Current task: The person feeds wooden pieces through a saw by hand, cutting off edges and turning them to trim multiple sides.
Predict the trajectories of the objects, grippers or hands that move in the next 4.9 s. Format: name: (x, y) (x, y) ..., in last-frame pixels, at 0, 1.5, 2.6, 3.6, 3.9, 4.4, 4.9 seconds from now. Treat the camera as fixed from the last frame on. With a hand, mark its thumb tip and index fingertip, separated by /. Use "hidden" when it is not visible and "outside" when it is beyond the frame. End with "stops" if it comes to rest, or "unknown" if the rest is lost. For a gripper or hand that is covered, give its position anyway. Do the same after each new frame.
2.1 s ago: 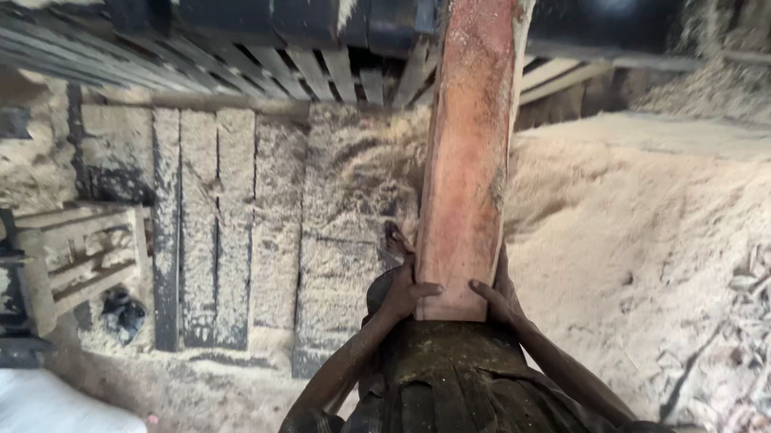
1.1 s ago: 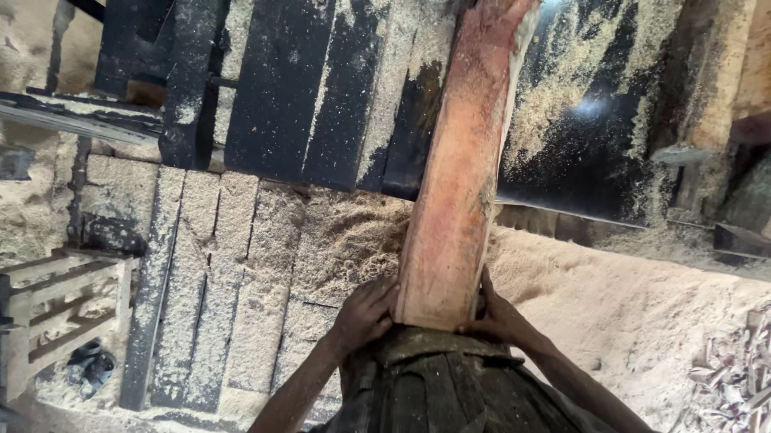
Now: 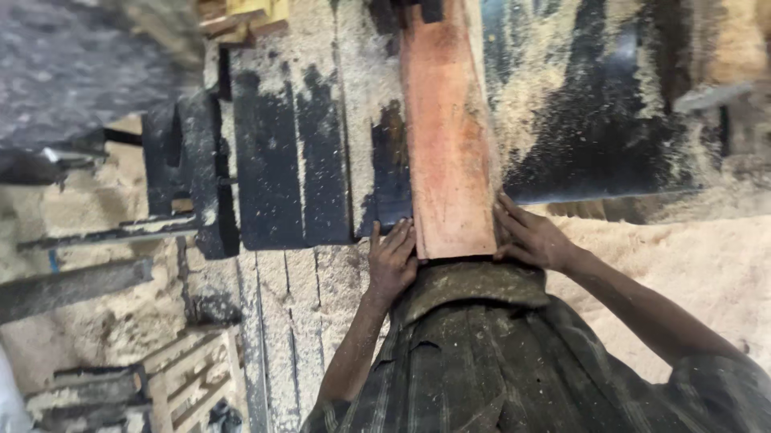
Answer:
reddish wooden plank: (448, 132) (439, 52) hidden (627, 108) stops
narrow yellowish wooden plank: (729, 51) (729, 51) (502, 278) (413, 225) (414, 188) (413, 158) (417, 162)
left hand: (411, 256)/(413, 229) (420, 129)/(395, 103) (482, 340)/(479, 312) (432, 318)/(433, 285) (436, 281)/(411, 249) (423, 232)/(402, 203) (438, 294)/(413, 258)

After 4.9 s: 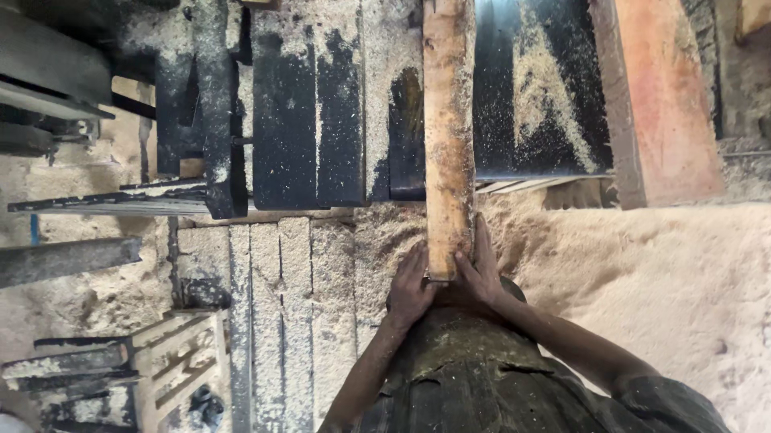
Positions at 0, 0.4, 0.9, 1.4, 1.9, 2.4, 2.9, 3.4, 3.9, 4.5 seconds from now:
reddish wooden plank: (660, 102) (660, 102) (660, 102) (660, 102) (668, 123) (516, 211) (485, 220) (489, 186) (472, 140) (469, 139)
narrow yellowish wooden plank: (449, 138) (456, 118) (470, 77) (459, 54) (506, 73) (563, 95) (631, 122) stops
left hand: (448, 284)/(424, 245) (438, 261)/(431, 234) (458, 195)/(439, 156) (438, 140)/(412, 106) (497, 238)/(471, 202) (506, 303)/(500, 279) (468, 339)/(468, 319) (469, 308)/(458, 280) (457, 238)/(438, 211) (456, 258)/(437, 227)
right hand: (458, 249)/(481, 214) (463, 238)/(479, 200) (484, 149)/(489, 115) (519, 54)/(522, 31) (613, 126)/(645, 63) (501, 246)/(543, 196) (484, 288)/(520, 247) (487, 260)/(522, 221) (483, 195)/(508, 161) (479, 227)/(508, 187)

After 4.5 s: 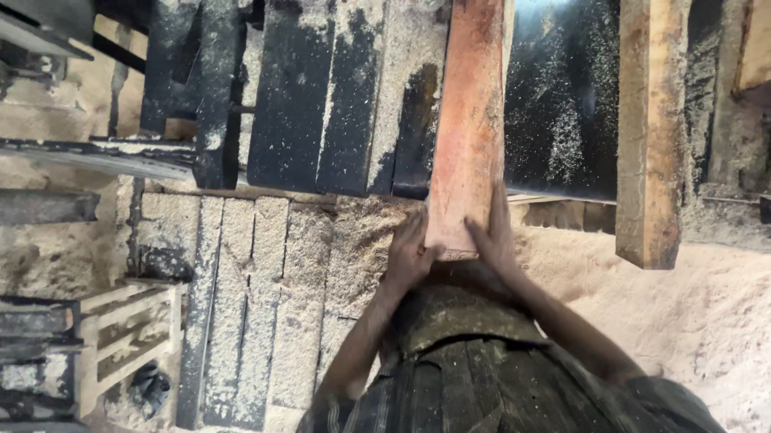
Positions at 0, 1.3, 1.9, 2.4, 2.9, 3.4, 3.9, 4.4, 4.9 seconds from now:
reddish wooden plank: (471, 130) (465, 30) hidden hidden (657, 89) stops
narrow yellowish wooden plank: (651, 132) (651, 132) (510, 188) (449, 206) (448, 129) (448, 47) (452, 24) (463, 30) outside
left hand: (442, 245)/(426, 213) (426, 87)/(417, 65) (485, 280)/(476, 264) (443, 314)/(442, 291) (467, 296)/(423, 243) (458, 240)/(417, 183) (455, 193)/(418, 136) (445, 208)/(414, 152) (432, 167)/(414, 129)
right hand: (467, 219)/(500, 183) (508, 60)/(556, 13) (479, 219)/(534, 183) (429, 251)/(478, 200) (426, 224)/(479, 176) (423, 182)/(470, 143) (428, 137)/(462, 102) (440, 168)/(465, 141) (440, 156)/(460, 130)

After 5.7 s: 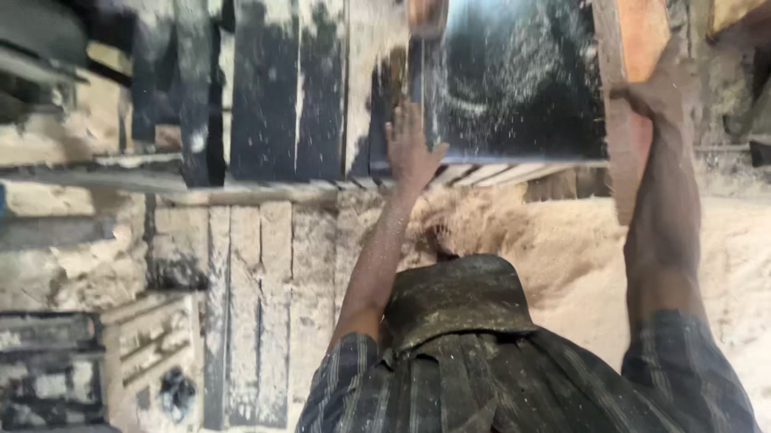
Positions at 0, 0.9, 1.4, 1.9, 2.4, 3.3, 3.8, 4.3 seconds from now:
reddish wooden plank: (629, 96) (425, 202) (421, 141) (410, 93) (417, 114) (424, 23) (404, 3) hidden
narrow yellowish wooden plank: (426, 18) (426, 18) (426, 18) (426, 18) (426, 18) (426, 18) (426, 18) (419, 245)
left hand: (448, 143)/(409, 101) (422, 315)/(425, 287) (415, 267)/(420, 242) (406, 199)/(400, 175) (405, 236)/(395, 217) (405, 126)/(395, 110) (395, 88)/(379, 60) (460, 262)/(445, 236)
right hand: (597, 90)/(675, 39) (421, 223)/(463, 184) (417, 170)/(458, 133) (406, 103)/(448, 68) (423, 220)/(452, 182) (423, 101)/(451, 69) (517, 44)/(553, 8) (436, 199)/(475, 161)

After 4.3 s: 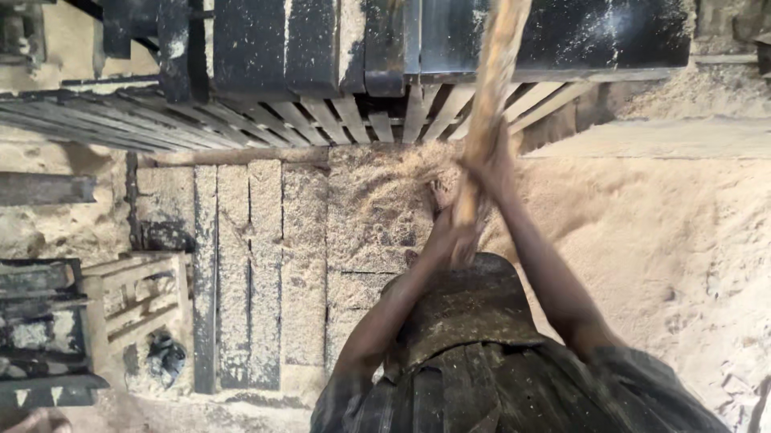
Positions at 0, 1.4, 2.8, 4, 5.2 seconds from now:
reddish wooden plank: hidden (631, 2) (631, 2) (545, 24) (428, 36)
narrow yellowish wooden plank: (488, 126) (438, 35) outside hidden hidden
left hand: (479, 223)/(463, 198) (459, 207)/(420, 149) (428, 137)/(411, 100) (474, 119)/(448, 85) (425, 171)/(426, 154)
right hand: (458, 154)/(503, 115) (417, 127)/(458, 84) (426, 125)/(442, 87) (517, 44)/(581, 0) (419, 123)/(461, 83)

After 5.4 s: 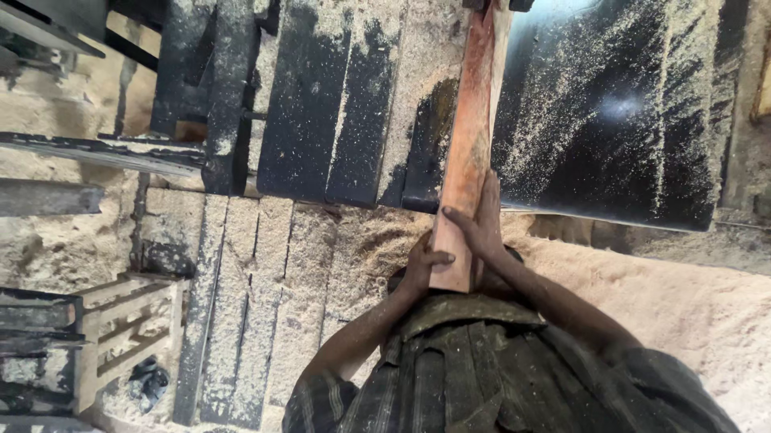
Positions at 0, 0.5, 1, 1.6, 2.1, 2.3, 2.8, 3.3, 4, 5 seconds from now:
reddish wooden plank: (470, 150) (463, 168) (485, 132) (511, 64) (538, 69) (554, 43) hidden hidden hidden (611, 244)
orange wooden slab with bark edges: hidden outside hidden hidden hidden outside (727, 128) (547, 293) (441, 349) (433, 302)
left hand: (447, 259)/(444, 234) (434, 267)/(417, 234) (436, 253)/(429, 235) (452, 150)/(451, 127) (453, 189)/(441, 148) (453, 186)/(444, 153) (462, 170)/(454, 133) (486, 298)/(526, 319) outside/(412, 383) (409, 418)/(404, 356)
right hand: (446, 210)/(492, 174) (442, 221)/(478, 185) (450, 237)/(480, 204) (485, 126)/(507, 96) (649, 87)/(704, 60) (683, 91)/(736, 66) (686, 131)/(769, 103) (497, 379)/(559, 331) (448, 430)/(478, 392) (424, 409)/(460, 367)

